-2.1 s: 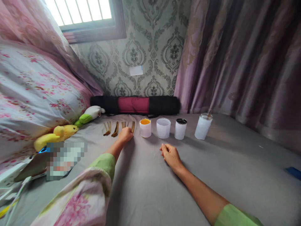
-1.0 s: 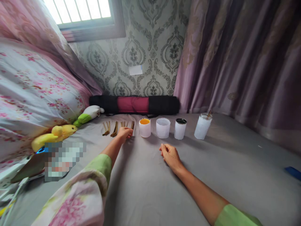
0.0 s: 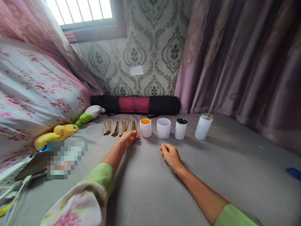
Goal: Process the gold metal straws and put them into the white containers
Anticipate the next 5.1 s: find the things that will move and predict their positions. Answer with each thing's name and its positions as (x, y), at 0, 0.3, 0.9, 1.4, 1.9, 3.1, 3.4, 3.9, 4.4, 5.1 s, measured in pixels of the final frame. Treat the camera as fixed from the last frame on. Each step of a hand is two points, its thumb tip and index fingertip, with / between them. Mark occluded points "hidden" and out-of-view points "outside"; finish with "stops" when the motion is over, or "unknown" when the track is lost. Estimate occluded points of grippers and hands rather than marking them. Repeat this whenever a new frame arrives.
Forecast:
gold metal straw: (135, 127) (134, 128) (135, 129) (136, 130) (139, 125) (153, 126) (157, 129) (164, 136) (167, 141) (167, 141)
left hand: (137, 133)/(137, 131) (137, 136)/(138, 133) (140, 139)/(140, 136) (141, 140)/(141, 137) (144, 142)/(145, 138) (147, 145)/(150, 142) (148, 147)/(151, 143) (150, 149)/(154, 146) (151, 151)/(155, 148) (152, 151)/(155, 149)
right hand: (162, 144)/(160, 151) (162, 144)/(160, 151) (162, 144)/(160, 151) (162, 145)/(160, 151) (162, 144)/(160, 151) (163, 143)/(161, 148) (162, 144)/(161, 146) stops

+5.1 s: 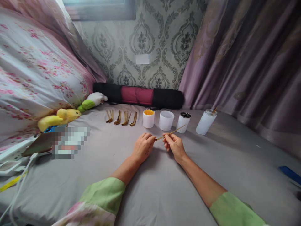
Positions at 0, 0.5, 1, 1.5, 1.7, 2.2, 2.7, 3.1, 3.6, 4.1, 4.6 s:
right hand: (166, 135)/(163, 135) (166, 135)/(164, 135) (167, 134)/(165, 135) (168, 134)/(166, 135) (168, 134)/(166, 135) (167, 135)/(165, 136) (168, 134)/(166, 135) (174, 132)/(171, 133) (184, 129)/(178, 130) (185, 128)/(181, 130) (184, 128)/(181, 130)

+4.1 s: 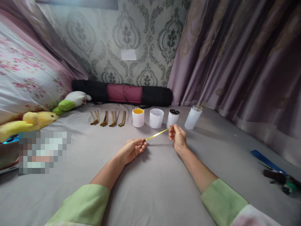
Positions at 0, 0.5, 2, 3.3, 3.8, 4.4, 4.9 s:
gold metal straw: (159, 133) (158, 134) (190, 124) (218, 99) (216, 98) (212, 101) (205, 105)
right hand: (175, 124)/(171, 126) (173, 125)/(171, 126) (210, 113)/(207, 116) (242, 88)/(236, 90) (241, 85)/(233, 88) (229, 89)/(223, 92) (217, 90)/(214, 95)

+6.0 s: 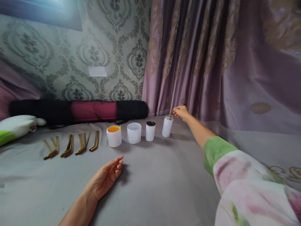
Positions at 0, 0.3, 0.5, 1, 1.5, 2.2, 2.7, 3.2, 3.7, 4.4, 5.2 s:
left hand: (119, 162)/(122, 157) (119, 162)/(122, 157) (119, 162)/(122, 157) (119, 162)/(122, 157) (119, 162)/(122, 157) (119, 160)/(121, 157) (118, 159)/(120, 157) (118, 159)/(120, 156) (118, 157)/(120, 156) (111, 151)/(109, 152) (94, 146)/(96, 145)
right hand: (173, 109)/(172, 111) (172, 111)/(172, 112) (172, 113)/(172, 113) (172, 113)/(172, 113) (174, 112)/(174, 112) (175, 112)/(174, 113) (157, 125)/(157, 128) (137, 140)/(136, 145) (135, 145)/(134, 150) stops

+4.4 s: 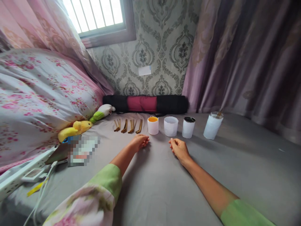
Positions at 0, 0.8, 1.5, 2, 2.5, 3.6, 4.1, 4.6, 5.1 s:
left hand: (150, 137)/(149, 138) (139, 130)/(140, 130) stops

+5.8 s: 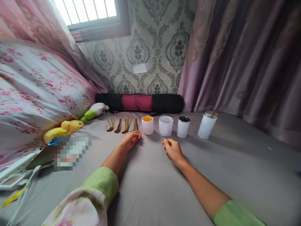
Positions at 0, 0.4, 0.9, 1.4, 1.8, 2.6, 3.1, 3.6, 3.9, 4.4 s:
gold metal straw: (137, 126) (137, 126) (137, 128) (138, 126) (140, 121) (149, 122) (159, 126) (166, 134) (168, 137) (168, 138)
left hand: (139, 135)/(140, 132) (140, 137)/(140, 133) (141, 138)/(142, 135) (142, 137)/(143, 134) (143, 138)/(144, 134) (145, 140)/(148, 136) (147, 142)/(151, 139) (149, 145)/(154, 142) (150, 146)/(154, 144) (151, 146)/(154, 144)

